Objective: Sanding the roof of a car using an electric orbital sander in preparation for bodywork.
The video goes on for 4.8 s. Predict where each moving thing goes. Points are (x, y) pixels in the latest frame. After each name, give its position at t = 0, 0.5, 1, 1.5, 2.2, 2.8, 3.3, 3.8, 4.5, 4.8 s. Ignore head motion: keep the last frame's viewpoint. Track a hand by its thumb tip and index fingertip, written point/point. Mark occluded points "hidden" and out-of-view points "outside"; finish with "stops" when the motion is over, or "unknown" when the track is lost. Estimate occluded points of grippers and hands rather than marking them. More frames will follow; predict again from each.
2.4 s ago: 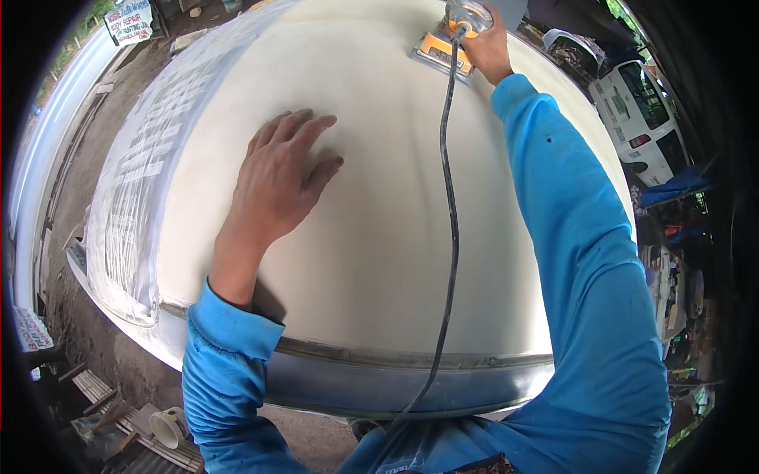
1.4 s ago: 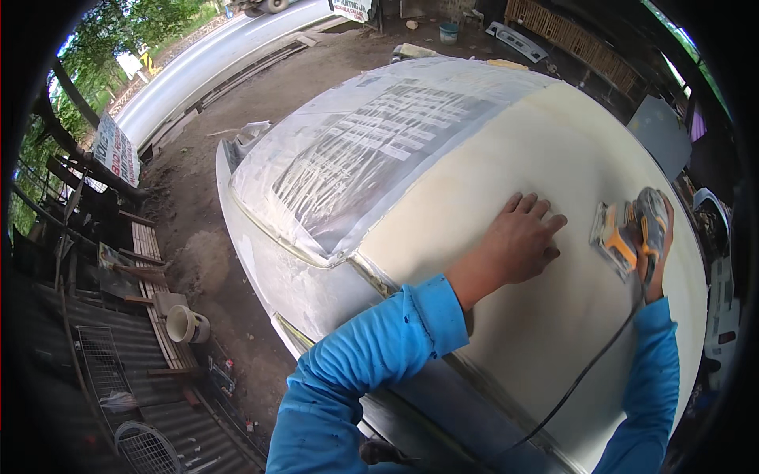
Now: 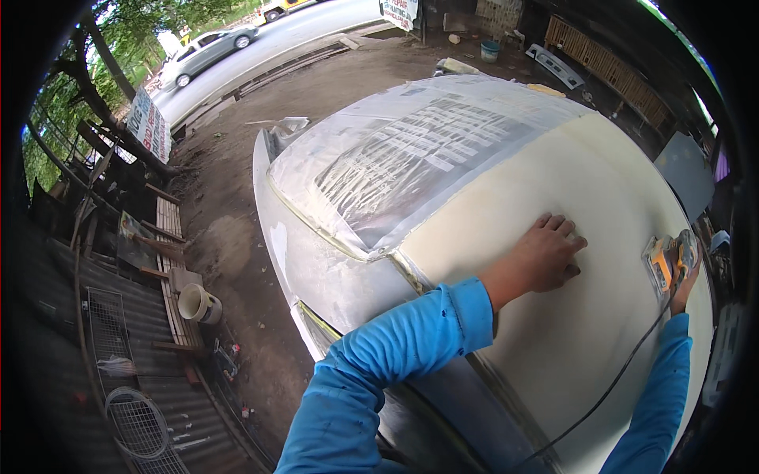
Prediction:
orange and gray corded electric sander: (670, 261) (669, 367) (644, 442) (685, 287) outside (688, 311) (640, 468) (669, 420) (679, 391) outside
left hand: (572, 272)/(580, 245) (570, 266)/(579, 239) (561, 258)/(577, 238) (555, 255)/(571, 235) (545, 240)/(559, 223) (546, 243)/(558, 225) (540, 239)/(557, 222) unknown
right hand: (676, 256)/(693, 240) (680, 364)/(698, 348) (641, 448)/(678, 433) (689, 277)/(710, 269) unknown

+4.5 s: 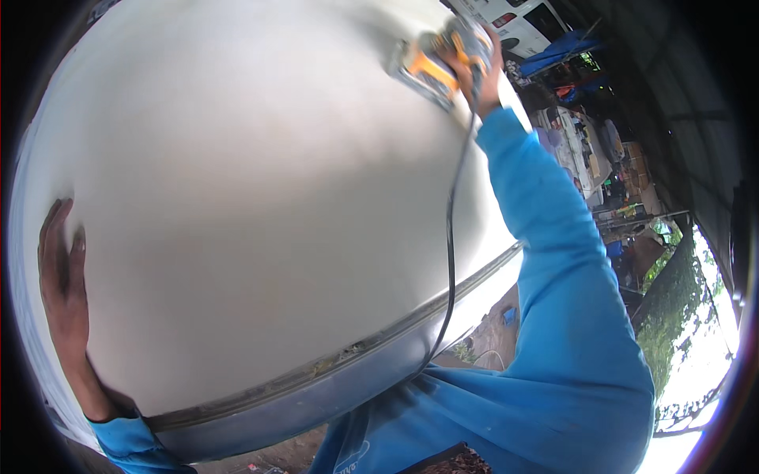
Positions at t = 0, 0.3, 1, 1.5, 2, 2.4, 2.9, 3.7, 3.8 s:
orange and gray corded electric sander: (441, 60) (536, 204) (401, 8) (532, 181) (492, 90) outside (103, 60) outside (162, 7)
left hand: (72, 240)/(65, 204) (74, 240)/(65, 206) (75, 244)/(68, 208) (73, 245)/(67, 206) (73, 246)/(61, 210) (81, 237)/(71, 203) (89, 241)/(70, 204) stops
right hand: (442, 53)/(472, 27) (539, 203)/(570, 176) outside (537, 178)/(565, 160) (491, 82)/(522, 67) outside unknown

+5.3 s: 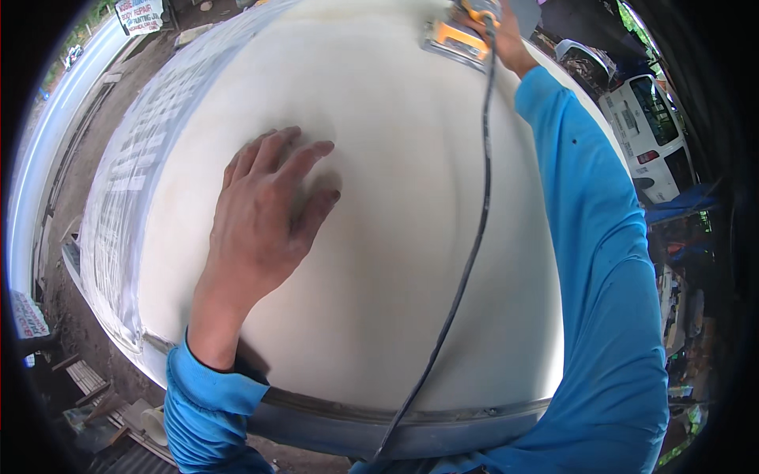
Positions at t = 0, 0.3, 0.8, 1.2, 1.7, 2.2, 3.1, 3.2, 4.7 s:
orange and gray corded electric sander: (463, 33) (357, 24) (493, 43) (453, 24) (380, 32) (381, 158) (581, 135) (584, 137) (609, 175)
right hand: (454, 22)/outside (346, 3)/outside (484, 29)/(515, 11) (447, 10)/outside (363, 23)/outside (342, 173)/(416, 56) (632, 304)/(642, 290) (632, 305)/(642, 290) (627, 300)/(631, 288)

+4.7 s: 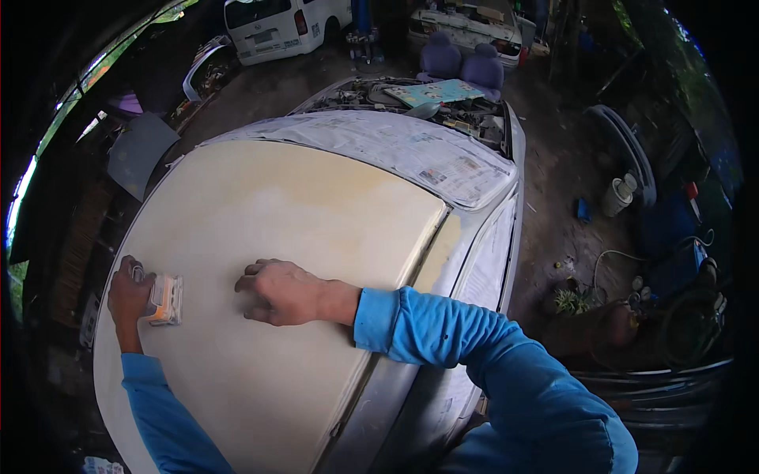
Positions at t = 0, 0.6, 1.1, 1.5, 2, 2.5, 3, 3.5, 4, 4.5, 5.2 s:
orange and gray corded electric sander: (157, 294) (140, 382) (211, 384) (201, 357) (164, 456) (243, 363) (202, 295) (290, 364) (154, 394) (318, 343) (168, 423)
left hand: (144, 281)/(126, 264) (128, 368)/(107, 356) (194, 364)/(167, 356) (189, 343)/(166, 334) (148, 444)/(131, 439) (232, 349)/(198, 315) (200, 280)/(172, 247) (276, 353)/(242, 308) (145, 381)/(119, 362) (308, 328)/(272, 279) (156, 410)/(129, 392)
right hand: (253, 317)/(245, 293) outside unknown

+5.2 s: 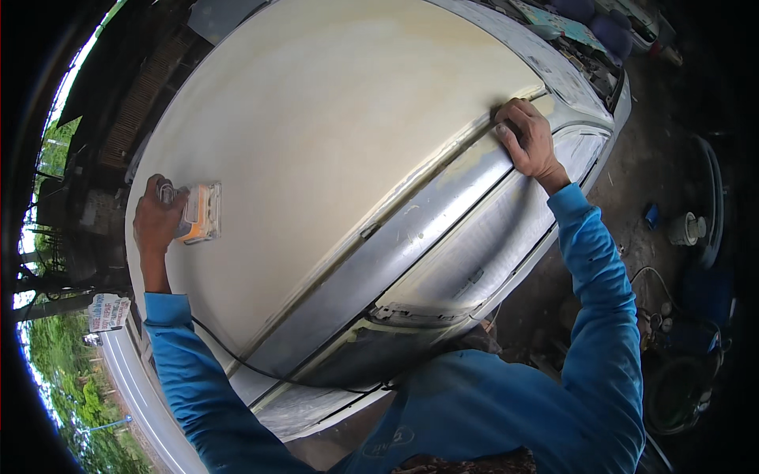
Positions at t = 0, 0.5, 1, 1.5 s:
orange and gray corded electric sander: (191, 210) (414, 123) (459, 101) (454, 97)
left hand: (184, 192)/(163, 174) (425, 99)/(403, 49) (474, 77)/(457, 29) (464, 73)/(455, 34)
right hand: (500, 131)/(501, 120) (501, 125)/(499, 118) (499, 125)/(496, 118) (509, 116)/(505, 112)

